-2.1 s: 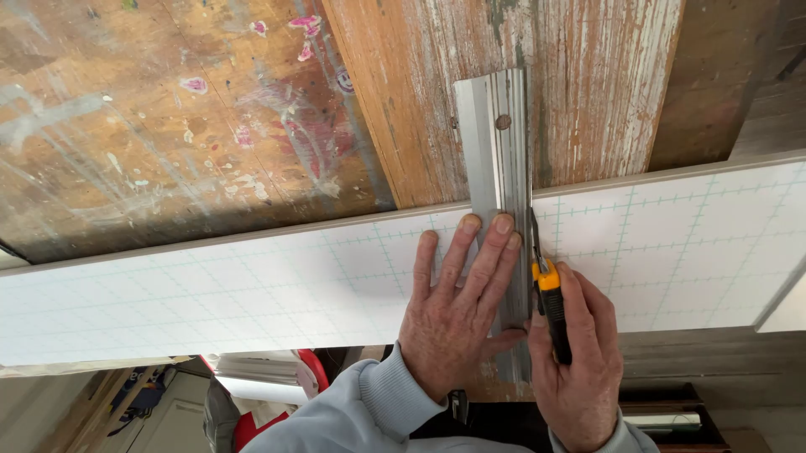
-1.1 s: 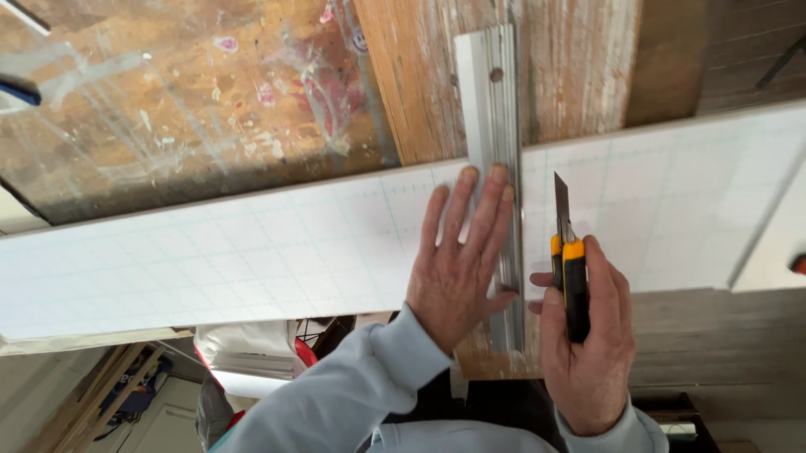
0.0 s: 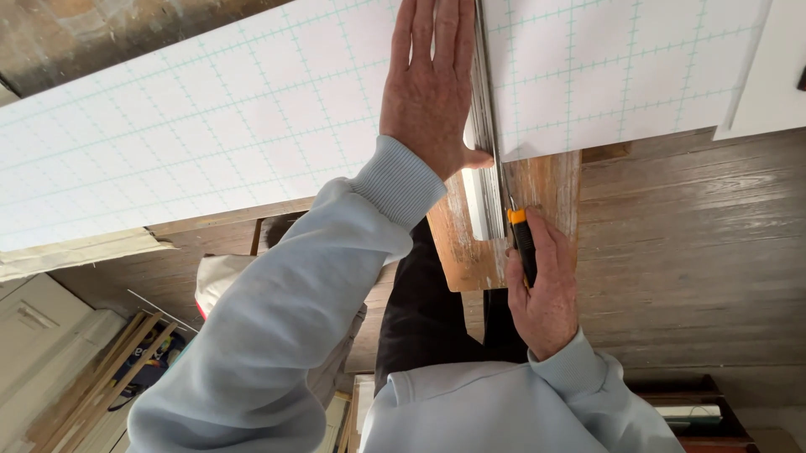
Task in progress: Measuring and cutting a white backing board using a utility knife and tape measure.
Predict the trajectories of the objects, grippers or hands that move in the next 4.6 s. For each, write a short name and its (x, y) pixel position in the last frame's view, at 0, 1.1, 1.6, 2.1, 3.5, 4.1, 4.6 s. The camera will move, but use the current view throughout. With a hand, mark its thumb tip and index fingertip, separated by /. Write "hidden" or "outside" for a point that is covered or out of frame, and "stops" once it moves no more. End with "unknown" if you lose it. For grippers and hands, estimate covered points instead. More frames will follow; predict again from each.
yellow and black utility knife: (520, 234) (534, 187) (499, 34) (483, 20) (477, 104) (486, 169) (496, 209)
left hand: (485, 157)/outside (492, 159)/outside (485, 152)/outside (485, 138)/outside (478, 158)/(468, 1) (479, 163)/(465, 6) (479, 164)/(465, 4)
right hand: (513, 253)/(529, 212) (524, 214)/(548, 162) (502, 83)/outside (489, 69)/outside (485, 145)/(489, 81) (493, 206)/(497, 151) (501, 245)/(505, 197)

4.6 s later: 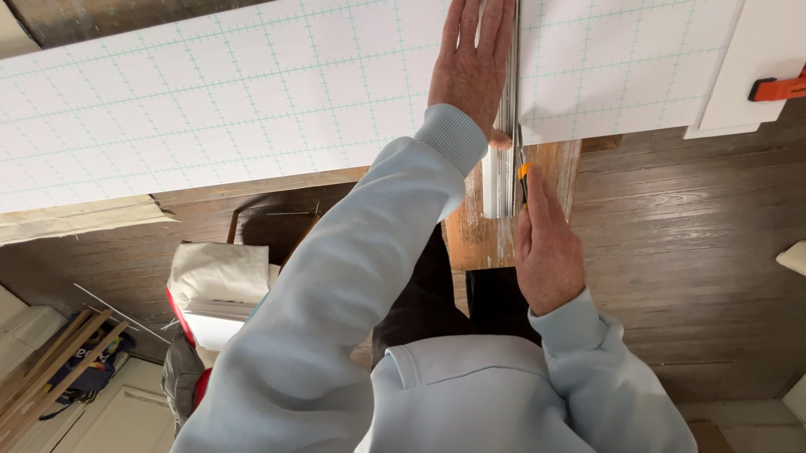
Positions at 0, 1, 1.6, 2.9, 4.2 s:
yellow and black utility knife: (524, 179) (550, 15) (536, 5) (529, 123) (549, 11)
right hand: (525, 214)/(535, 167) (544, 63)/outside (536, 48)/outside (527, 163)/(541, 104) (546, 54)/outside

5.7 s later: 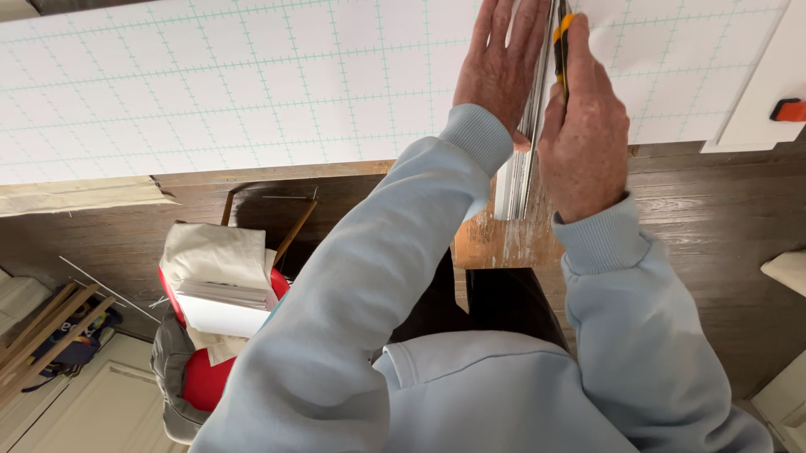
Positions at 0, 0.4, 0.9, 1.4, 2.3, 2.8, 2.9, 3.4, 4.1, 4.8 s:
yellow and black utility knife: (562, 40) (552, 108) (540, 200) (587, 64) (554, 28) (552, 36) (550, 39) (548, 71) (539, 178) (567, 53)
left hand: (512, 142)/(546, 1) (512, 143)/(534, 3) (515, 148)/(533, 10) (516, 150)/(542, 7) (510, 147)/(538, 10) (508, 148)/(534, 12) (510, 147)/(535, 14) stops
right hand: (558, 86)/(590, 24) (549, 149)/(572, 89) (540, 233)/(553, 186) (580, 100)/(614, 38) (548, 72)/(574, 3) (550, 87)/(578, 22) (547, 88)/(574, 28) (547, 113)/(571, 59) (533, 214)/(549, 169) (561, 88)/(593, 15)

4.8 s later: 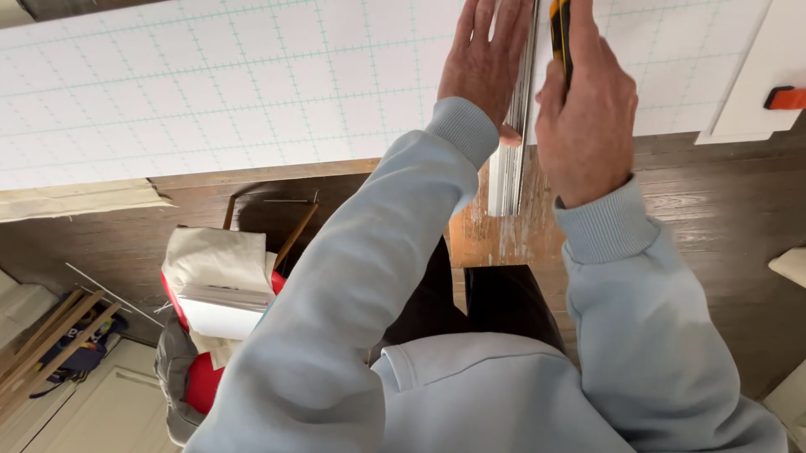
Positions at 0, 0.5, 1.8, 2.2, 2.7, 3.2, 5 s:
yellow and black utility knife: (560, 25) (543, 10) (529, 172) (543, 241) (556, 8) (542, 15) (531, 197)
left hand: (506, 141)/outside (501, 135)/outside (504, 142)/(521, 9) (510, 144)/(523, 5) (508, 142)/outside (504, 139)/outside (507, 146)/(518, 13)
right hand: (555, 63)/outside (543, 48)/outside (526, 207)/(543, 160) (539, 265)/(553, 222) (552, 41)/outside (541, 58)/outside (530, 231)/(545, 184)

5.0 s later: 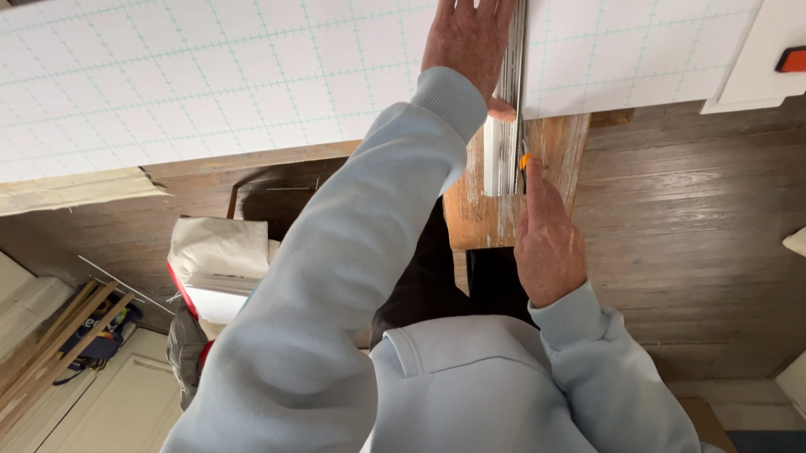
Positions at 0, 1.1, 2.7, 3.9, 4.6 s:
yellow and black utility knife: (524, 169) outside (528, 214) outside (521, 59)
right hand: (524, 204)/(539, 154) (524, 22)/outside (527, 245)/(541, 200) (524, 36)/outside (519, 102)/(543, 38)

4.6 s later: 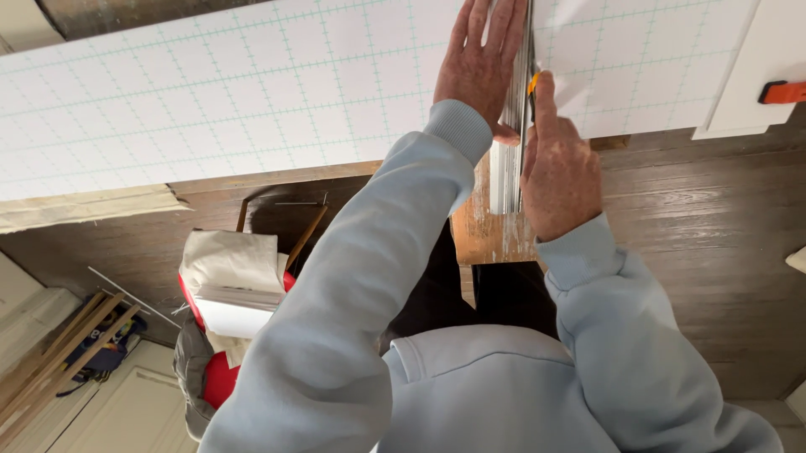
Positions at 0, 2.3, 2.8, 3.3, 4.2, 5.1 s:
yellow and black utility knife: (533, 91) hidden hidden outside outside outside
white board piece with orange clamps: (680, 57) (680, 57) outside outside hidden hidden
left hand: (507, 138)/outside (531, 30)/(494, 36) (530, 39)/(524, 40) (657, 54)/(635, 45) outside outside

